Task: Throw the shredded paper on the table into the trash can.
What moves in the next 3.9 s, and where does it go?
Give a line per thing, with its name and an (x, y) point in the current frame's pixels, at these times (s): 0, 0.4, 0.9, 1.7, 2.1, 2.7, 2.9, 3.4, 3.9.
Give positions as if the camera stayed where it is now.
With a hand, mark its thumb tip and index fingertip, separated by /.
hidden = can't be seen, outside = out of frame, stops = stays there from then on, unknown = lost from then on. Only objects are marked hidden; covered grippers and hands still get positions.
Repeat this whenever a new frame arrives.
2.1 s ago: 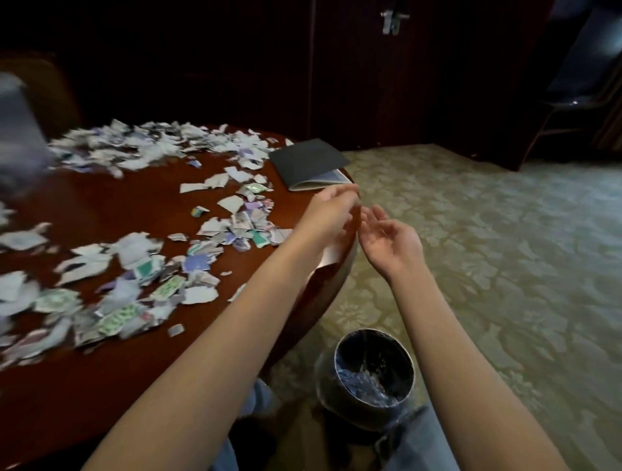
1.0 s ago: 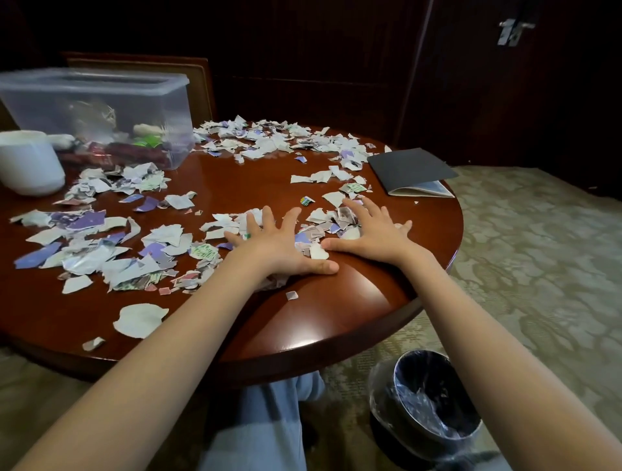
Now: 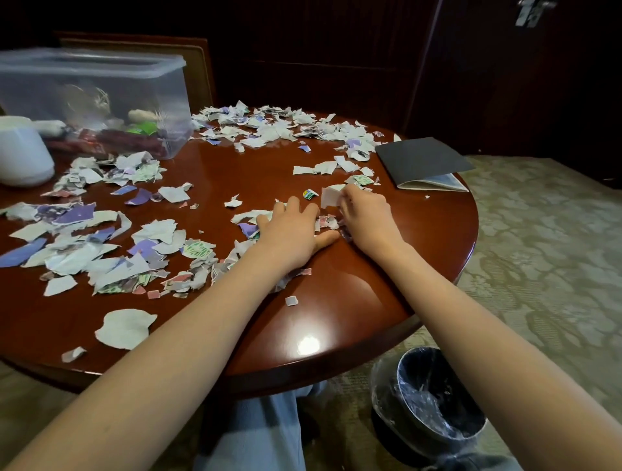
bunch of shredded paper: (327, 214) (345, 194) (372, 177) (490, 207) (562, 278) (497, 347) (480, 359) (457, 375) (451, 379)
left hand: (336, 228)/(314, 209) (324, 211)/(312, 216) (337, 135)/(330, 163) (473, 174)/(481, 178) (551, 238)/(556, 244) (491, 310)/(495, 320) (472, 319)/(477, 331) (448, 341)/(453, 358) (446, 347)/(455, 359)
right hand: (346, 191)/(341, 196) (363, 173)/(350, 179) (377, 168)/(372, 169) (490, 217)/(499, 217) (544, 283)/(557, 283) (491, 354)/(493, 347) (474, 362)/(466, 357) (455, 381)/(450, 374) (452, 385)/(439, 383)

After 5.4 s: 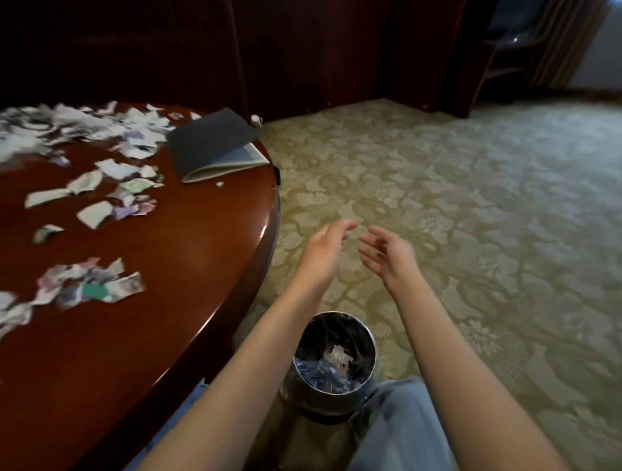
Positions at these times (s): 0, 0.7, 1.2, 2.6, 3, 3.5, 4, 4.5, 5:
bunch of shredded paper: outside outside outside (29, 269) (10, 263) (89, 210) (187, 175) (317, 191) (364, 251)
left hand: (343, 217)/(360, 219) outside outside outside outside outside (101, 143)/(104, 162) (285, 150)/(282, 161) (349, 217)/(350, 226)
right hand: (374, 231)/(365, 226) (58, 273)/(68, 235) outside outside (12, 241)/outside (76, 196)/(63, 207) (200, 147)/(197, 150) (339, 183)/(334, 183) (381, 243)/(380, 245)

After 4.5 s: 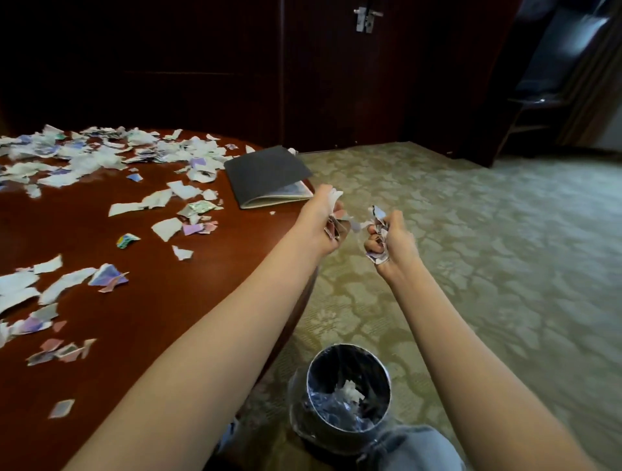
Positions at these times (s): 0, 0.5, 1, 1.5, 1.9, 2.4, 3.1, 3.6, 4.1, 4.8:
bunch of shredded paper: (356, 227) (393, 286) (369, 346) (349, 383) (343, 390) (344, 393) (351, 394) (351, 394) (351, 394) hidden
left hand: (337, 190)/(335, 201) (382, 254)/(385, 262) (355, 309)/(363, 317) (336, 345)/(336, 358) (334, 360)/(335, 371) (339, 363)/(341, 373) (334, 361)/(330, 373) (359, 327)/(358, 338) (397, 227)/(398, 238) (175, 190)/(183, 193)
right hand: (380, 222)/(376, 223) (410, 281)/(410, 283) (387, 343)/(385, 346) (366, 381)/(367, 381) (360, 375)/(352, 373) (364, 379)/(355, 383) (376, 382)/(367, 382) (408, 357)/(396, 352) (422, 278)/(406, 271) (223, 227)/(203, 230)

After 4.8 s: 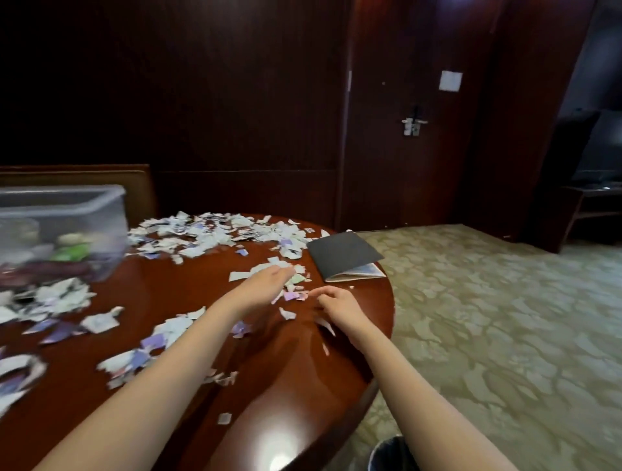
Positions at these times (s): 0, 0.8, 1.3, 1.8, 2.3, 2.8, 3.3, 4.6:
bunch of shredded paper: hidden outside outside (86, 355) (135, 342) (170, 310) (217, 293) (470, 372)
left hand: (293, 267)/(292, 268) (179, 331)/(175, 311) (61, 353)/(0, 351) (85, 348)/(82, 338) (123, 333)/(122, 332) (145, 292)/(135, 322) (190, 276)/(189, 284) (463, 339)/(460, 348)
right hand: (320, 296)/(305, 298) (155, 390)/(172, 307) (101, 377)/(116, 322) (105, 356)/(117, 346) (157, 304)/(165, 320) (198, 280)/(199, 292) (249, 270)/(247, 278) (483, 367)/(495, 376)

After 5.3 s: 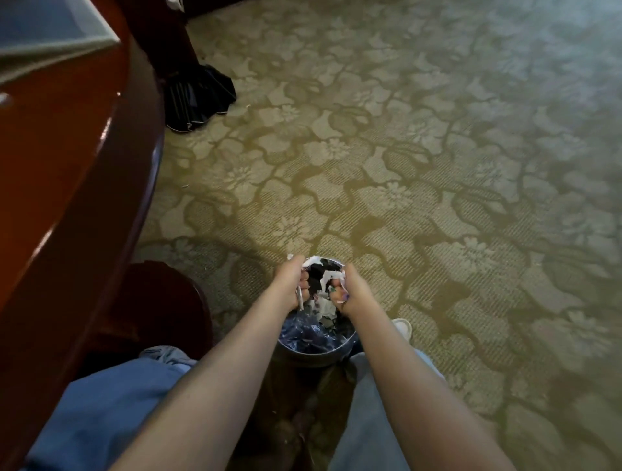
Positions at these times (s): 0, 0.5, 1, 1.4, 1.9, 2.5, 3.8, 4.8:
bunch of shredded paper: (321, 282) (313, 293) (315, 303) (318, 303) (320, 307) (320, 307) hidden hidden
left hand: (304, 260)/(302, 270) (299, 273)/(302, 282) (304, 282)/(309, 285) (297, 280)/(313, 284) (293, 262)/(311, 267) (277, 143)/(328, 155) unknown
right hand: (341, 271)/(341, 278) (334, 283)/(331, 291) (327, 286)/(324, 291) (334, 286)/(330, 288) (347, 282)/(338, 282) (372, 193)/(350, 187) unknown

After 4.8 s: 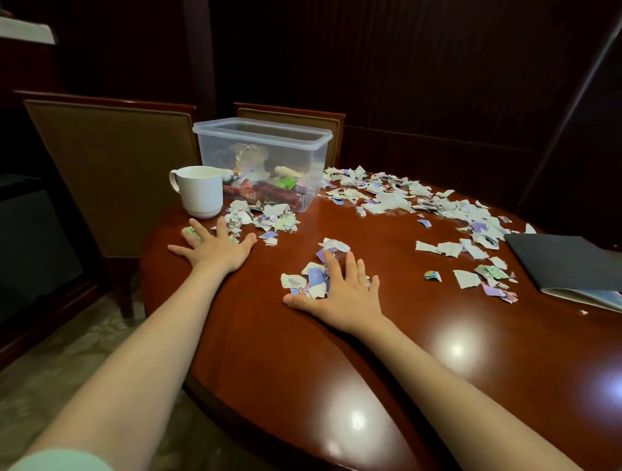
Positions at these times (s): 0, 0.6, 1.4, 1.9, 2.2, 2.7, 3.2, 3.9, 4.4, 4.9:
bunch of shredded paper: (255, 221) (310, 239) (338, 245) (366, 256) (381, 269) (400, 270) (412, 262) (518, 264) (599, 282) outside
left hand: (255, 233)/(219, 216) (300, 241)/(301, 231) (327, 223)/(327, 215) (367, 241)/(368, 249) (394, 304)/(383, 265) (390, 268)/(376, 274) (397, 217)/(385, 238) (489, 228)/(496, 245) (552, 242)/(563, 254) outside
right hand: (285, 295)/(320, 247) (299, 272)/(320, 230) (333, 253)/(345, 263) (374, 242)/(384, 258) (381, 244)/(393, 245) (418, 248)/(421, 264) (438, 244)/(443, 263) (524, 247)/(537, 261) (617, 267)/(618, 273) outside

